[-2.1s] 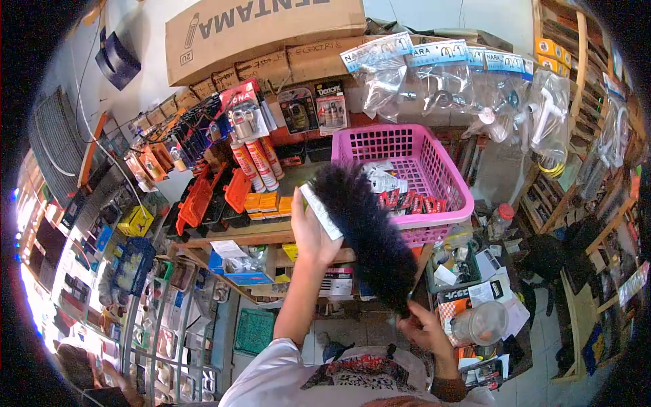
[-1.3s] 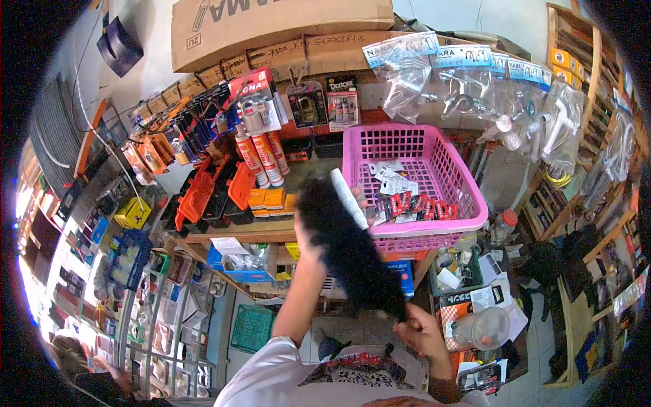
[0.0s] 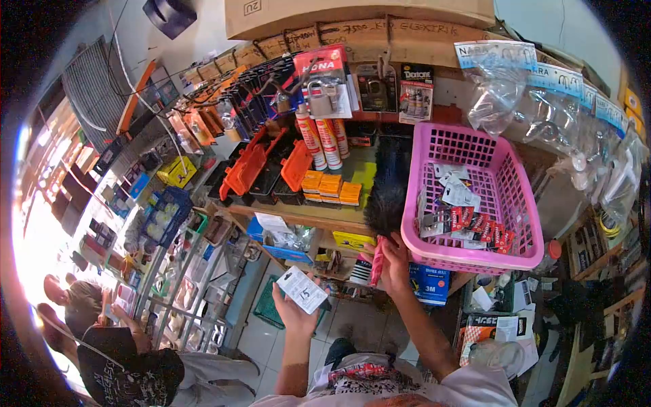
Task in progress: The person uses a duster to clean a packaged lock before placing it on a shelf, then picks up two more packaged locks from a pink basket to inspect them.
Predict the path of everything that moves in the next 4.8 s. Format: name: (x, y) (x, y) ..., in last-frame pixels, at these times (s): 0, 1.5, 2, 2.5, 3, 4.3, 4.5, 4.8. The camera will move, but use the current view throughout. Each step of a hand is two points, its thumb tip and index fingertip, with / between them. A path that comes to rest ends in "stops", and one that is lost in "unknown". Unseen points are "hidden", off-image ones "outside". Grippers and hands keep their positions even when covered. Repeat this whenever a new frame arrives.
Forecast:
red HONA padlock pack: (302, 290) (294, 125) (313, 116) (325, 90) stops
left hand: (273, 284)/(298, 270) (269, 152)/(255, 98) (290, 143)/(289, 114) (332, 232)/(341, 210) (317, 270)/(325, 268) (310, 286)/(318, 288) stops
right hand: (386, 242)/(383, 235) (286, 152)/(286, 134) (307, 131)/(307, 127) (331, 109)/(338, 111) (443, 185)/(453, 175) (496, 190)/(495, 187) (500, 199)/(494, 190) (504, 198)/(494, 181)

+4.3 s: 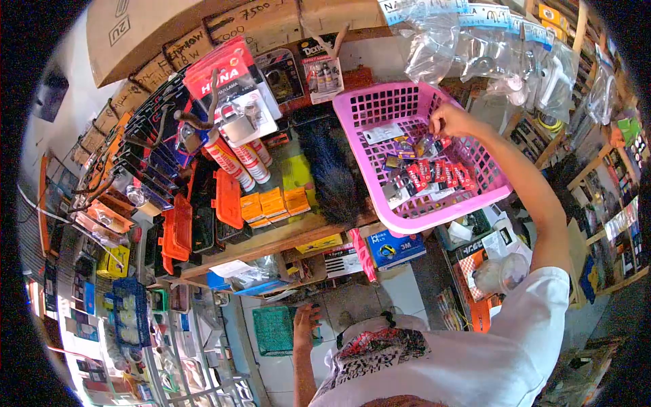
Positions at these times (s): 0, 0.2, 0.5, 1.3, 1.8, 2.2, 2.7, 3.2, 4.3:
black feather duster with pink handle: (334, 180) (334, 180) (334, 180) (334, 180) (334, 180) (334, 180) (334, 180) (331, 177) (320, 306)
red HONA padlock pack: (431, 147) (432, 148) (435, 144) (452, 122) (430, 214) (393, 298) (350, 310) (289, 299) (264, 284)
left hand: (305, 309)/(311, 305) (305, 308)/(311, 303) (305, 312)/(310, 308) (305, 308)/(311, 304) (343, 304)/(348, 290) (354, 305)/(388, 285) (324, 300)/(359, 294) (266, 297)/(290, 281) (256, 298)/(262, 280)
right hand: (439, 134)/(438, 131) (445, 141)/(436, 133) (448, 137)/(432, 125) (462, 104)/(447, 91) (458, 201)/(448, 191) (397, 282)/(388, 270) (382, 265)/(380, 241) (356, 222)/(337, 226) (376, 321)/(389, 323)

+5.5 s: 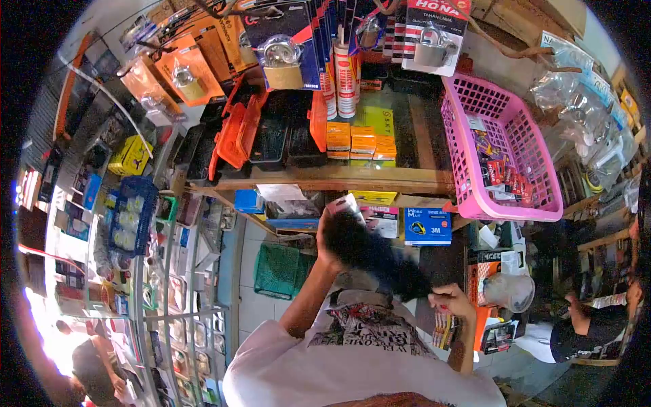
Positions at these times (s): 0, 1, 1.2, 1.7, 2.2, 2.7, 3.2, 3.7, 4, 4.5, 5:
black feather duster with pink handle: (376, 256) (376, 248) (384, 236) (388, 238) (386, 246) (387, 249) (388, 240) (385, 242) (381, 237) stops
red HONA padlock pack: (346, 209) (334, 208) (334, 230) (345, 224) (351, 214) (356, 206) (364, 230) (371, 254) (376, 268) (364, 251) (353, 235)
left hand: (327, 210)/(353, 202) (318, 214)/(342, 205) (316, 216)/(341, 212) (330, 206)/(349, 195) (342, 208)/(359, 198) (334, 208)/(354, 201) (337, 212)/(358, 196) (352, 221)/(378, 216) (372, 239)/(387, 232) (347, 219)/(371, 214) (331, 213)/(361, 207)
right hand: (431, 294)/(432, 301) (434, 287)/(435, 293) (433, 284)/(435, 292) (442, 283)/(441, 287) (447, 282)/(444, 279) (449, 278)/(447, 281) (446, 282)/(442, 277) (448, 275)/(446, 277) (442, 273)/(444, 279) (439, 274)/(440, 280) (438, 279)/(436, 281)

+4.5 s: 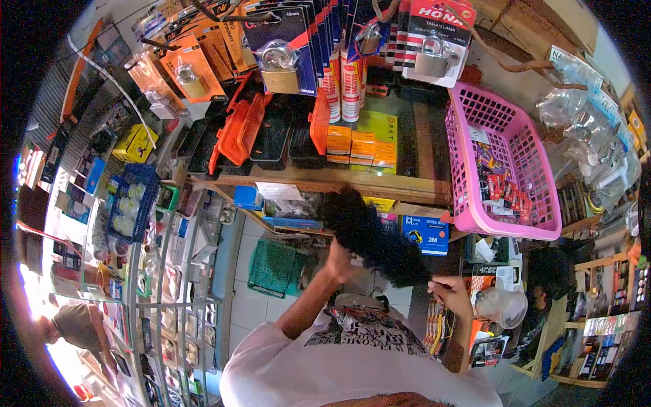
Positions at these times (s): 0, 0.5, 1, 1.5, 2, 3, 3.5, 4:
black feather duster with pink handle: (376, 240) (377, 239) (371, 249) (364, 263) (356, 257) (358, 245) (358, 240) (357, 239)
red HONA padlock pack: (356, 256) (347, 239) (311, 213) (313, 219) (316, 211) (306, 202) (310, 196) hidden
left hand: (342, 223)/(366, 220) (327, 216)/(357, 212) (294, 212)/(318, 195) (294, 221)/(322, 203) (314, 216)/(330, 200) (292, 205)/(315, 189) (299, 203)/(323, 185) (320, 214)/(332, 194)
right hand: (430, 285)/(431, 291) (429, 289)/(426, 291) (423, 296)/(419, 294) (421, 299)/(418, 295) (411, 297)/(408, 296) (410, 292)/(410, 295) (414, 289)/(412, 289) (412, 285)/(411, 289)

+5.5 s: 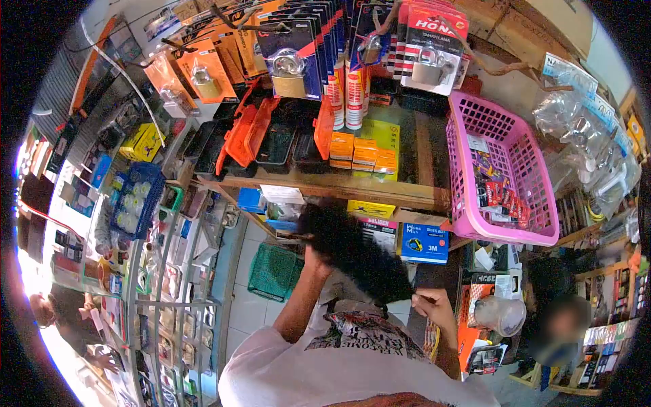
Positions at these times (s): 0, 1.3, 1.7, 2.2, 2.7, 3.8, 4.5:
black feather duster with pink handle: (356, 252) (358, 243) (364, 237) (345, 245) (335, 245) (420, 155) (423, 158)
red HONA padlock pack: hidden (302, 207) (306, 208) (309, 195) (324, 200) (320, 224) (437, 180)
left hand: (311, 218)/(331, 207) (270, 206)/(298, 184) (273, 207)/(308, 186) (284, 205)/(314, 187) (300, 209)/(321, 192) (294, 217)/(320, 203) (436, 226)/(418, 144)
right hand: (414, 298)/(414, 303) (407, 296)/(409, 304) (410, 295)/(409, 298) (403, 290)/(404, 298) (395, 288)/(396, 296) (415, 241)/(432, 216) (453, 228)/(444, 207)

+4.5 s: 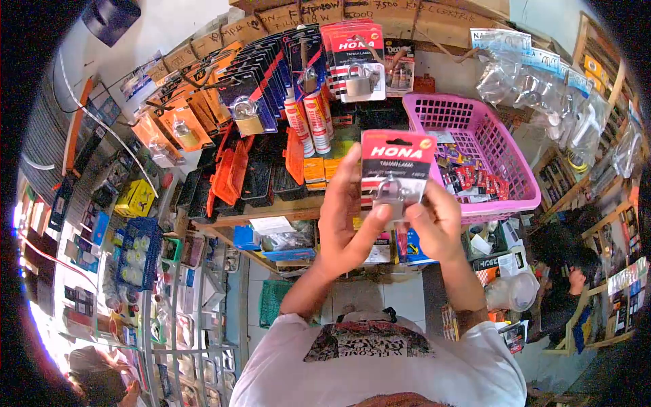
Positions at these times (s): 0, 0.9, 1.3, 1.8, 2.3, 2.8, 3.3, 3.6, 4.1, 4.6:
red HONA padlock pack: (395, 175) (380, 97) (362, 75) stops
red HONA padlock pack: hidden hidden hidden hidden (457, 159) (462, 149) (458, 164) (464, 156) (394, 285) (362, 278)
left hand: (384, 205)/(350, 144) (383, 118)/(339, 68) (369, 101)/(335, 67) (362, 242)/(355, 218) (363, 295)/(363, 276) (359, 293)/(362, 279) (368, 294)/(367, 279) (368, 296)/(370, 282) (380, 269)/(410, 284) (344, 260)/(379, 263)
right hand: (406, 206)/(395, 192) (399, 110)/(387, 117) (382, 93)/(376, 104) (453, 148)/(457, 149) (464, 162)/(468, 160) (478, 141)/(476, 141) (472, 166)/(469, 169) (485, 144)/(486, 143) (400, 269)/(399, 266) (400, 243)/(409, 219)

